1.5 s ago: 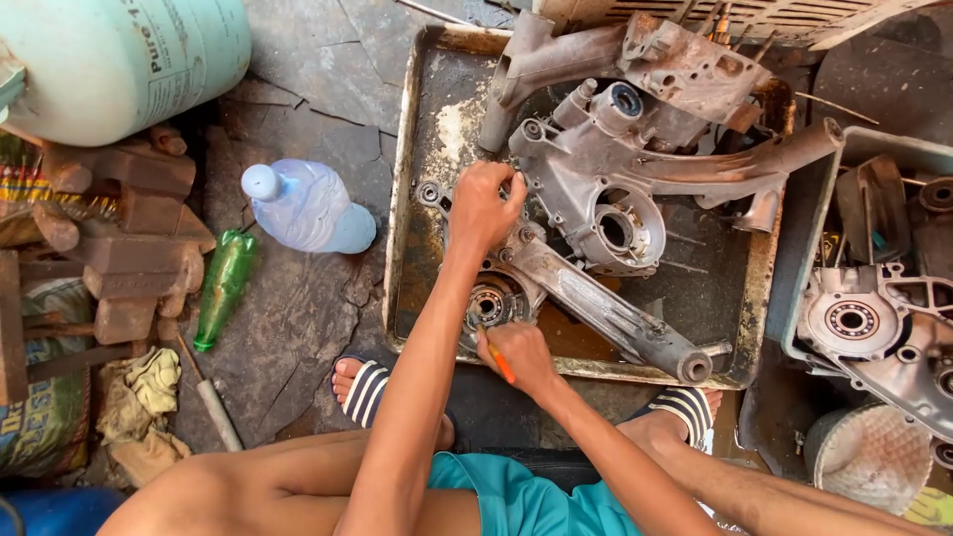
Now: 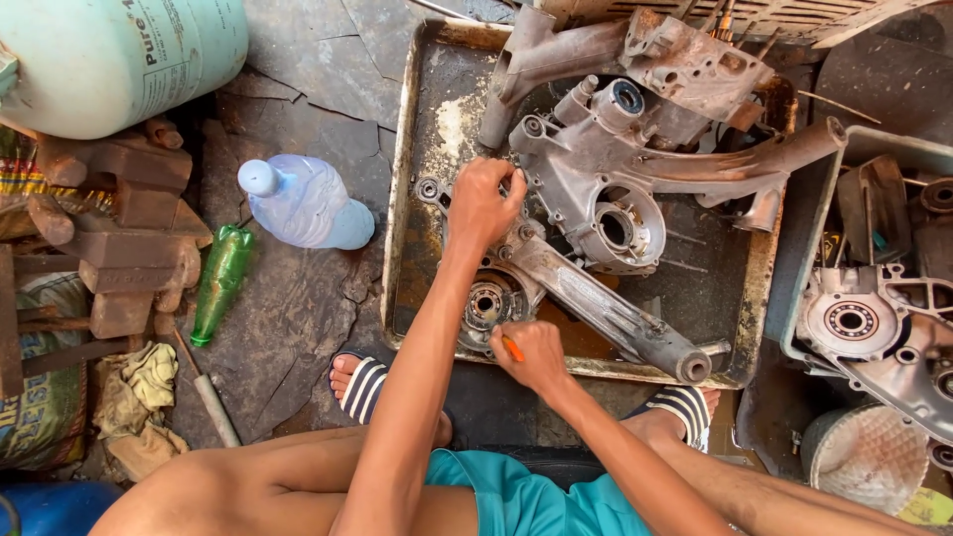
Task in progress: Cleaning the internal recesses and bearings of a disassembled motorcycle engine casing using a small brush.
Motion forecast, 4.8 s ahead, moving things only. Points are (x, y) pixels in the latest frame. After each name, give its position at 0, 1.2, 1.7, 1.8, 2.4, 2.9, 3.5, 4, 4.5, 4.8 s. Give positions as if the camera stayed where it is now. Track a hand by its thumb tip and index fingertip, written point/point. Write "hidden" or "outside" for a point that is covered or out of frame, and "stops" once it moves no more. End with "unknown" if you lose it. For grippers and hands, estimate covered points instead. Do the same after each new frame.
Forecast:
small orange-handled brush: (509, 345) (508, 345) (516, 325) (517, 320) (515, 314) (511, 332) (528, 326) (536, 320) (535, 335) (542, 330)
right hand: (498, 330)/(509, 355) (491, 329)/(508, 349) (509, 305)/(517, 325) (513, 301)/(518, 322) (511, 302)/(521, 323) (511, 330)/(523, 343) (511, 326)/(534, 345) (524, 301)/(531, 322) (517, 315)/(532, 333) (534, 307)/(548, 333)

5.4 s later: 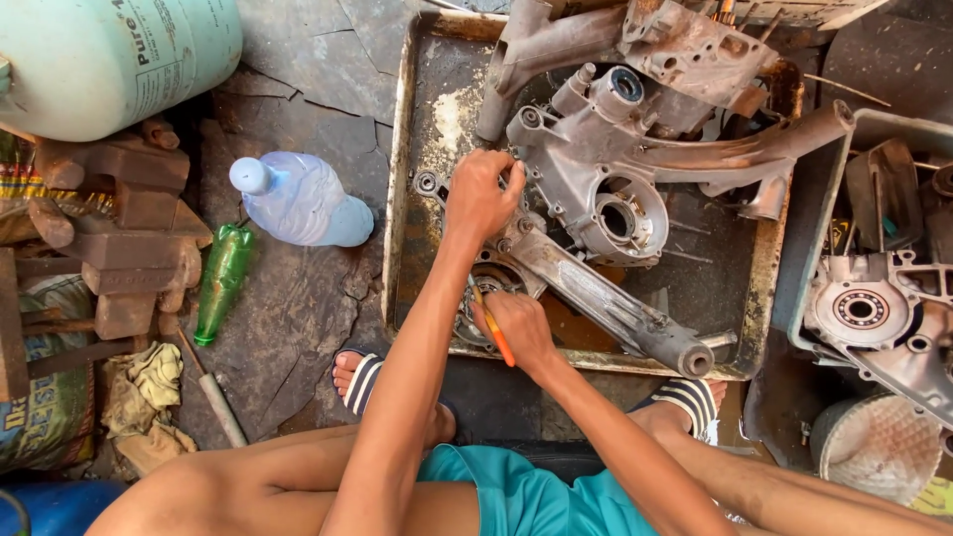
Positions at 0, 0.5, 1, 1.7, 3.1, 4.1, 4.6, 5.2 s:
small orange-handled brush: (491, 323) (463, 314) (468, 308) (484, 275) (483, 304) (475, 298) (488, 305) (499, 302)
right hand: (476, 303)/(490, 318) (464, 293)/(469, 303) (472, 293)/(475, 297) (470, 264)/(484, 296) (470, 278)/(482, 295) (462, 269)/(469, 279) (476, 279)/(483, 296) (484, 278)/(492, 301)

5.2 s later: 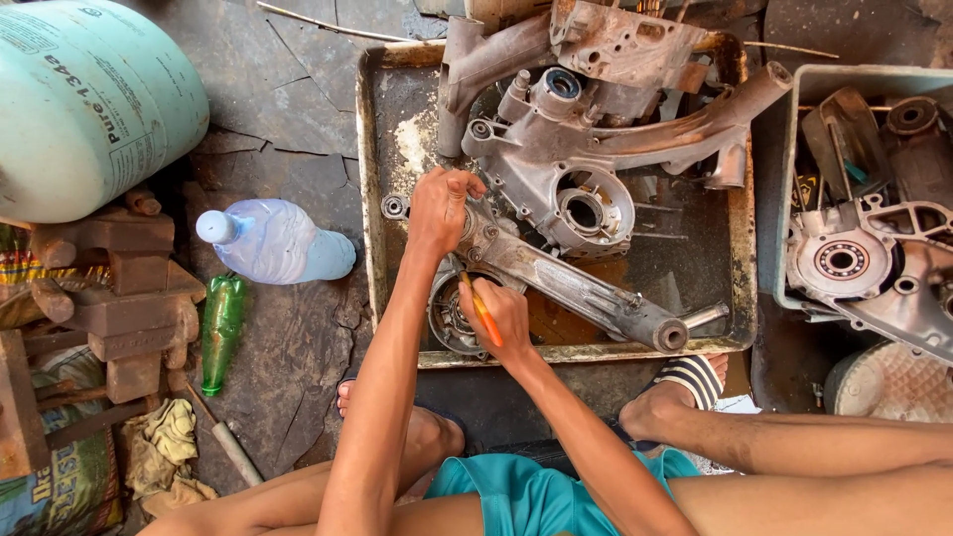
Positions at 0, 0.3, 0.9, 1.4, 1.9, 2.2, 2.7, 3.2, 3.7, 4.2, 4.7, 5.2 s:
small orange-handled brush: (479, 307) (484, 312) (496, 318) (524, 310) (529, 287) (549, 262) (522, 210) (530, 218) (588, 259) (575, 240) (451, 224) (434, 213)
engine casing half with long ribbed arm: (505, 259) (505, 260) (506, 261) (507, 263) (510, 261) (512, 260) (519, 255) (518, 253) (513, 258) (515, 266) (487, 261) (483, 267)
left hand: (455, 173)/(483, 194) (454, 176)/(482, 195) (456, 176)/(482, 194) (458, 175)/(486, 195) (456, 173)/(483, 192) (451, 174)/(482, 191) (454, 180)/(478, 188) (454, 180)/(477, 175) (452, 172)/(472, 179) (399, 271)/(377, 267) (460, 346)/(464, 346) (469, 348)/(459, 352)
right hand: (461, 286)/(473, 306) (463, 289)/(475, 307) (482, 301)/(487, 316) (505, 283)/(507, 304) (520, 258)/(507, 283) (544, 237)/(528, 264) (513, 203)/(512, 237) (513, 216)/(512, 245) (563, 239)/(543, 262) (553, 256)/(550, 243) (437, 257)/(435, 206) (440, 250)/(428, 200)

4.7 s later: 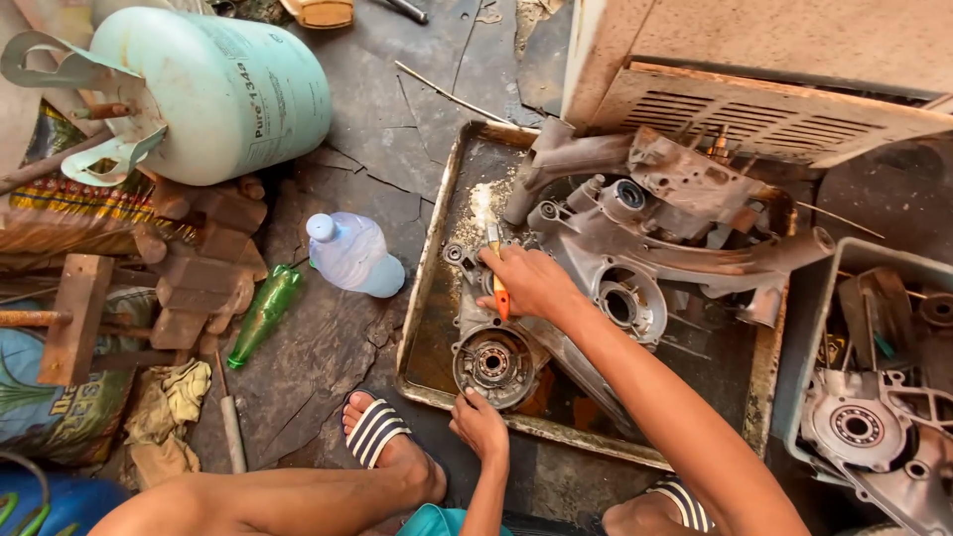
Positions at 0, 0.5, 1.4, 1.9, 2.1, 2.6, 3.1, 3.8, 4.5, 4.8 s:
small orange-handled brush: (499, 280) (486, 266) (528, 272) (666, 435) (668, 438) (577, 459) (577, 403) (498, 249) (512, 241) (536, 210)
engine casing half with long ribbed arm: (518, 322) (515, 326) (522, 328) (536, 327) (542, 326) (515, 314) (501, 316) stops
left hand: (468, 394)/(470, 395) (478, 397)/(467, 398) (613, 400)/(589, 407) (527, 270)/(474, 247) (525, 256)/(519, 260) (528, 248)/(521, 239) (485, 251)/(459, 224) (562, 476)/(564, 468) (513, 469)/(512, 437) (517, 435)/(534, 452)
right hand: (478, 305)/(490, 261) (482, 299)/(485, 253) (543, 288)/(512, 269) (642, 452)/(609, 413) (639, 446)/(655, 448) (552, 475)/(566, 473) (556, 415)/(559, 409) (492, 298)/(490, 254) (482, 296)/(496, 243) (505, 216)/(528, 204)

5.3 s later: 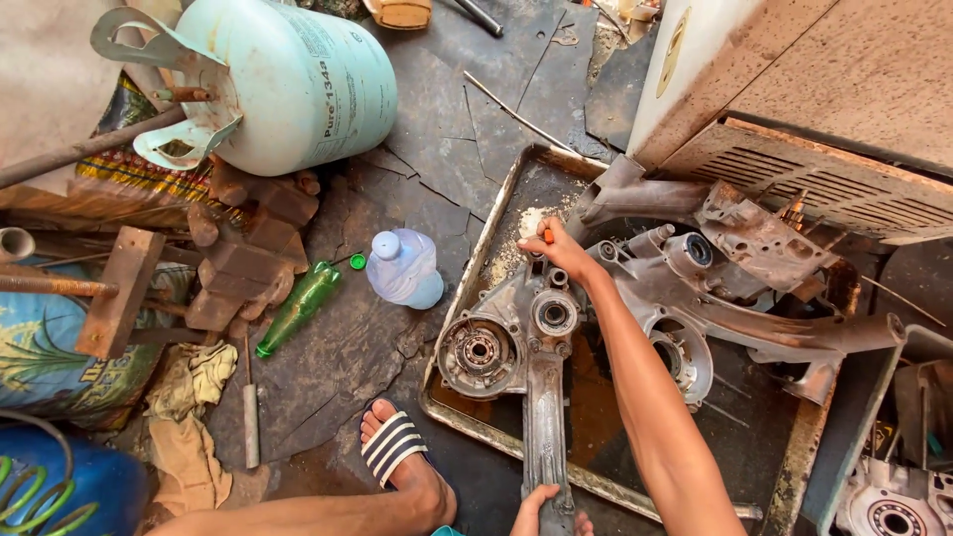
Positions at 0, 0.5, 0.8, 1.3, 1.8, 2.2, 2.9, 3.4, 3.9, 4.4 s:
small orange-handled brush: (546, 234) (546, 237) (600, 241) (756, 352) (716, 381) (687, 334) (674, 303) (696, 341) (731, 384) (619, 457)
engine casing half with long ribbed arm: (536, 350) (529, 354) (530, 353) (594, 373) (570, 358) (562, 341) (551, 335) stops
left hand: (558, 485)/(578, 504) (546, 505)/(566, 523) (515, 501)/(516, 515) (488, 461)/(483, 458) (441, 391)/(426, 392) (449, 398)/(436, 410) (429, 345)/(414, 360) (414, 345)/(407, 354) (400, 343)/(396, 348) (423, 346)/(413, 351)
right hand: (520, 245)/(543, 236) (518, 244)/(543, 235) (561, 240)/(587, 230) (722, 320)/(757, 337) (699, 344)/(725, 368) (680, 311)/(701, 331) (665, 290)/(688, 301) (672, 321)/(694, 328) (700, 355)/(712, 369) (615, 474)/(602, 413)

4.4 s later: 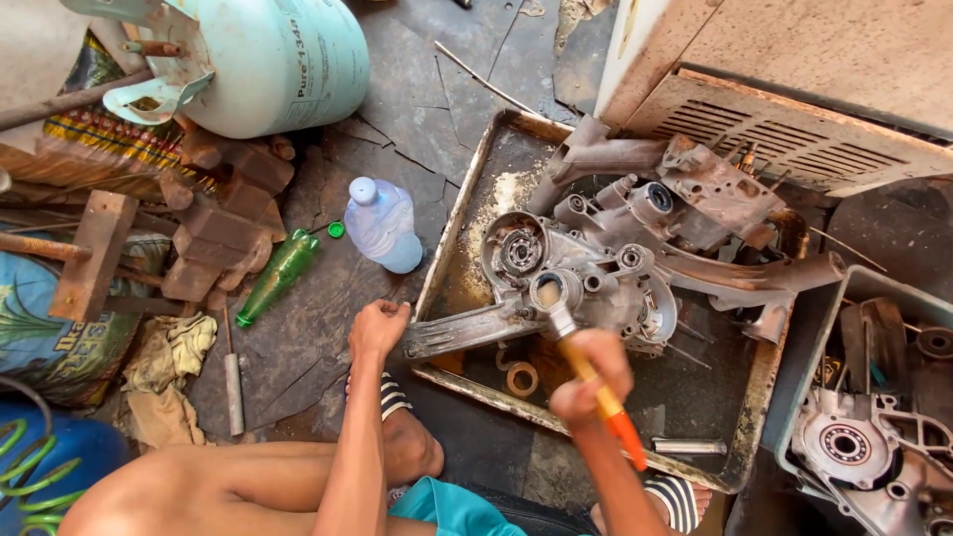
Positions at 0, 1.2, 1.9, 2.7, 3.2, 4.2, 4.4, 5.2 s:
small orange-handled brush: (593, 378) (453, 341) (435, 403) (434, 407) (422, 415) (425, 416) (417, 416) (466, 397)
left hand: (405, 306)/(395, 314) (370, 275)/(394, 287) (391, 283)/(399, 295) (407, 301)/(408, 310) (400, 294)/(401, 306) (398, 293)/(398, 306) stops
right hand: (589, 392)/(576, 343) (443, 331)/(429, 338) (421, 396)/(411, 385) (421, 400)/(416, 384) (408, 406)/(403, 390) (411, 409)/(408, 391) (406, 411)/(402, 391) (454, 383)/(451, 374)

